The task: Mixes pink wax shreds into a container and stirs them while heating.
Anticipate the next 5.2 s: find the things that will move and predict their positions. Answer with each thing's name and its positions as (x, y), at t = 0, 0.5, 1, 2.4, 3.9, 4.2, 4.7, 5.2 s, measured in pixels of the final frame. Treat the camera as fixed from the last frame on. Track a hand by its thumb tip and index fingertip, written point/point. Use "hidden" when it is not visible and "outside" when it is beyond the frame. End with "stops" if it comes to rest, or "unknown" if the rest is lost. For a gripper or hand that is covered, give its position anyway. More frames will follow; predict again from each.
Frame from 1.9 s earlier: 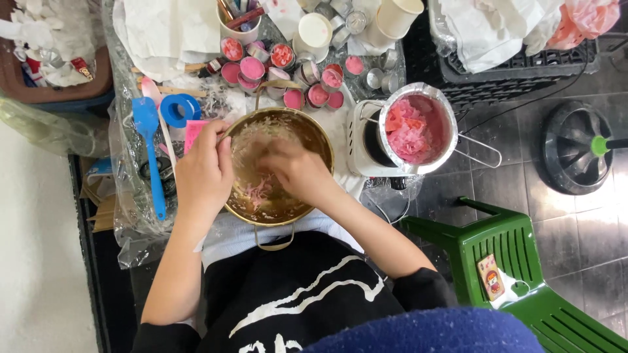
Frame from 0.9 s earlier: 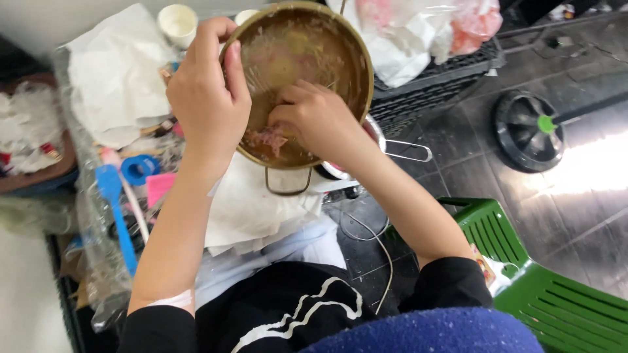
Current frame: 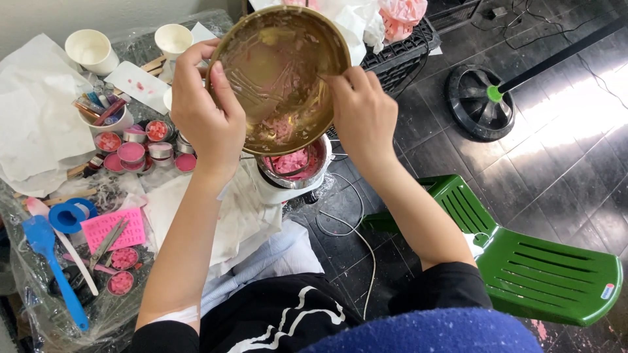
brass two-handled pot: (279, 80) (285, 68) (292, 63) (310, 69) (161, 208) (197, 235) (190, 231) (176, 236)
small metal scraper: (322, 77) (307, 99) (303, 108) (296, 123) (297, 154) (285, 154) (250, 175) (295, 168)
steel melting pot with wire handle: (293, 161) (293, 161) (293, 161) (293, 161) (293, 161) (293, 161) (293, 161) (264, 155)
clump of pink wax shreds: (280, 126) (293, 109) (290, 106) hidden hidden hidden hidden hidden
left hand: (215, 65)/(211, 54) (212, 73)/(205, 62) (221, 81)/(209, 75) (237, 85)/(227, 82) (86, 234)/(83, 222) (135, 234)/(132, 225) (134, 234)/(128, 218) (117, 242)/(110, 226)
right hand: (332, 85)/(331, 80) (323, 107)/(317, 101) (315, 117)/(317, 112) (312, 129)/(309, 122) (296, 157)/(304, 151) (295, 157)/(290, 149) (261, 181)/(252, 172) (277, 177)/(271, 165)

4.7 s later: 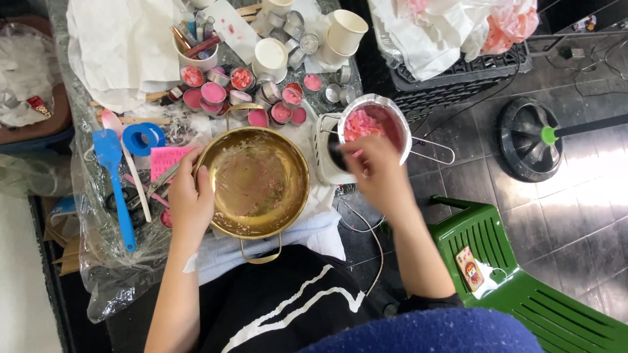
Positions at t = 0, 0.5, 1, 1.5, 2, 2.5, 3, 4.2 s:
brass two-handled pot: (252, 182) (238, 182) (244, 176) (248, 179) (256, 181) (240, 180) (239, 178) (239, 174)
small metal scraper: (339, 148) (376, 156) (409, 162) (421, 147) (394, 135) (265, 165) (249, 159) (241, 175)
left hand: (204, 167)/(202, 150) (187, 169)/(184, 152) (193, 163)/(193, 144) (203, 160)/(200, 143) (211, 162)/(209, 143) (189, 171)/(189, 150) (190, 171)/(188, 155) (187, 165)/(185, 149)
right hand: (347, 157)/(342, 146) (373, 158)/(379, 145) (411, 178)/(416, 155) (407, 180)/(421, 140) (405, 140)/(403, 135) (277, 178)/(272, 164) (273, 178)/(263, 163) (263, 183)/(249, 175)

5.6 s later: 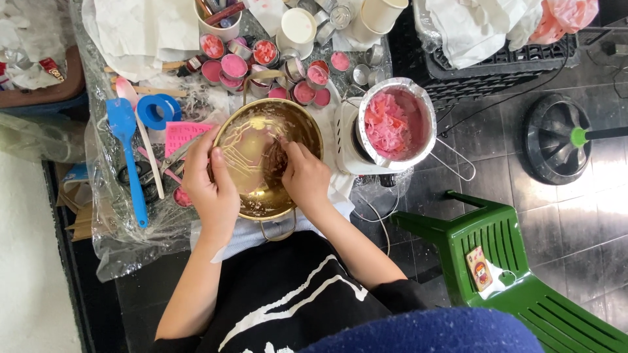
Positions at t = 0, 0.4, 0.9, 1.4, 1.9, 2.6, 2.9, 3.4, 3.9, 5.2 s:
brass two-handled pot: (266, 159) (267, 159) (267, 160) (270, 158) (268, 157) (269, 155) (272, 154) (271, 156) (270, 153) (256, 149)
small metal scraper: (279, 138) (271, 139) (273, 137) (276, 135) (268, 144) (257, 158) (251, 176) (285, 126) (277, 124) (242, 153)
left hand: (215, 149)/(216, 129) (214, 149)/(215, 130) (212, 147)/(214, 128) (216, 147)/(217, 128) (213, 146)/(214, 127) (215, 145)/(215, 125) (220, 140)/(223, 122) (217, 150)/(218, 131) (218, 150)/(216, 130) (198, 147)/(196, 128)
right hand: (292, 156)/(283, 148) (289, 162)/(275, 146) (277, 179)/(258, 174) (292, 157)/(283, 144) (279, 171)/(266, 166) (275, 166)/(262, 158) (274, 179)/(257, 174) (293, 142)/(294, 139) (283, 134)/(289, 135) (256, 161)/(253, 155)

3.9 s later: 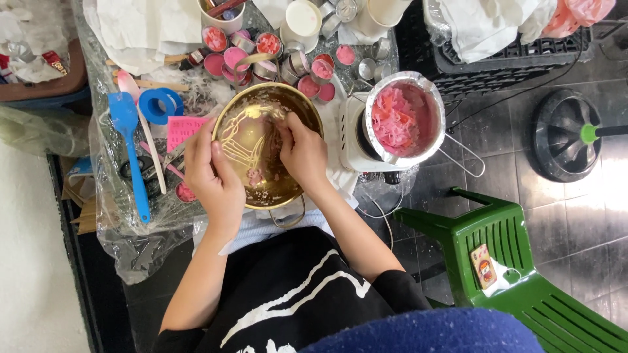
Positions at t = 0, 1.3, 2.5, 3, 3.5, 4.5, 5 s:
brass two-handled pot: (267, 145) (253, 141) (257, 142) (261, 141) (259, 140) (262, 150) (269, 146)
small metal scraper: (276, 117) (240, 146) hidden (240, 116) (241, 109) hidden hidden
left hand: (214, 142)/(212, 122) (193, 139)/(192, 119) (196, 143)/(192, 123) (204, 142)/(200, 120) (202, 142)/(198, 120) (201, 142)/(202, 123) (210, 132)/(212, 113)
right hand: (282, 126)/(288, 128) (254, 154)/(251, 148) (246, 140)/(241, 137) (252, 125)/(245, 121) (255, 120)/(259, 122) (241, 126)/(236, 116) (250, 137)/(238, 134)

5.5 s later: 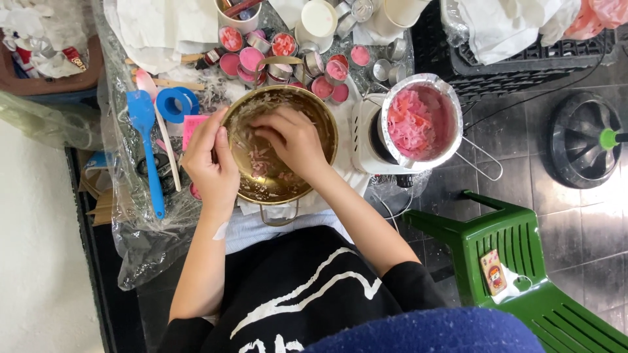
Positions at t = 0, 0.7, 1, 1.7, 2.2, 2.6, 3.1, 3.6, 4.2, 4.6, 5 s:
brass two-handled pot: (278, 144) (275, 139) (281, 142) (277, 141) (279, 141) (280, 142) (277, 140) (276, 138) (277, 138) (274, 137) (261, 127)
clump of pink wax shreds: (259, 163) (256, 162) (261, 165) (259, 167) (261, 166) (263, 166) (260, 166) (259, 166) (257, 167) (266, 174) (263, 164)
left hand: (220, 127)/(222, 110) (219, 119)/(222, 101) (227, 120)/(231, 104) (220, 121)/(222, 103) (223, 121)/(226, 106) (224, 122)/(227, 106) (221, 116)/(224, 102) (219, 114)/(221, 100) (219, 113)/(223, 98) (218, 113)/(218, 100) (205, 106)/(200, 88)
right hand: (260, 133)/(256, 123) (264, 153)/(260, 148) (255, 136)/(252, 130) (253, 158)/(248, 154) (262, 150)/(256, 148) (265, 120)/(261, 115) (262, 150)/(258, 146) (262, 154)/(258, 150) (250, 143)/(247, 139) (263, 166)/(261, 165) (274, 143)/(276, 136)

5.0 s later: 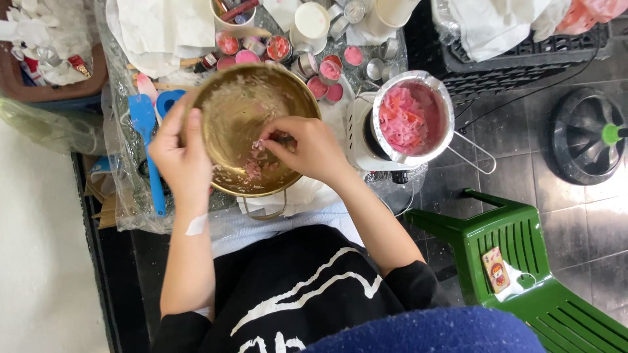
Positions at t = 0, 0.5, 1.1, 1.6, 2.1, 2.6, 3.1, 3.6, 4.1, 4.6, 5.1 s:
brass two-handled pot: (252, 129) (399, 40) (491, 24) (489, 24) (492, 30) (508, 35) (510, 31) (510, 35) (499, 27) (262, 53) (252, 150)
small metal scraper: hidden hidden hidden hidden (466, 71) (434, 85) (449, 80) (446, 87) (426, 114) (423, 128) (365, 132)
clump of pink wax shreds: (254, 165) (387, 102) (482, 75) (481, 71) (445, 83) (432, 97) hidden hidden hidden hidden hidden
left hand: (196, 110)/(191, 94) outside (418, 12)/outside (409, 19)/outside (404, 39)/(408, 1) (414, 48)/(419, 14) (416, 51)/(418, 15) (415, 54)/(419, 16) (409, 50)/(411, 12) (212, 115)/(187, 91) (236, 193)/(206, 182)
right hand: (264, 144)/(266, 137) (405, 87)/(426, 76) (528, 69)/(523, 50) (525, 71)/(531, 55) (474, 90)/(475, 77) (447, 101)/(444, 87) (460, 98)/(463, 83) (456, 103)/(459, 89) (437, 128)/(433, 118) (418, 139)/(434, 130) (372, 148)/(365, 130)

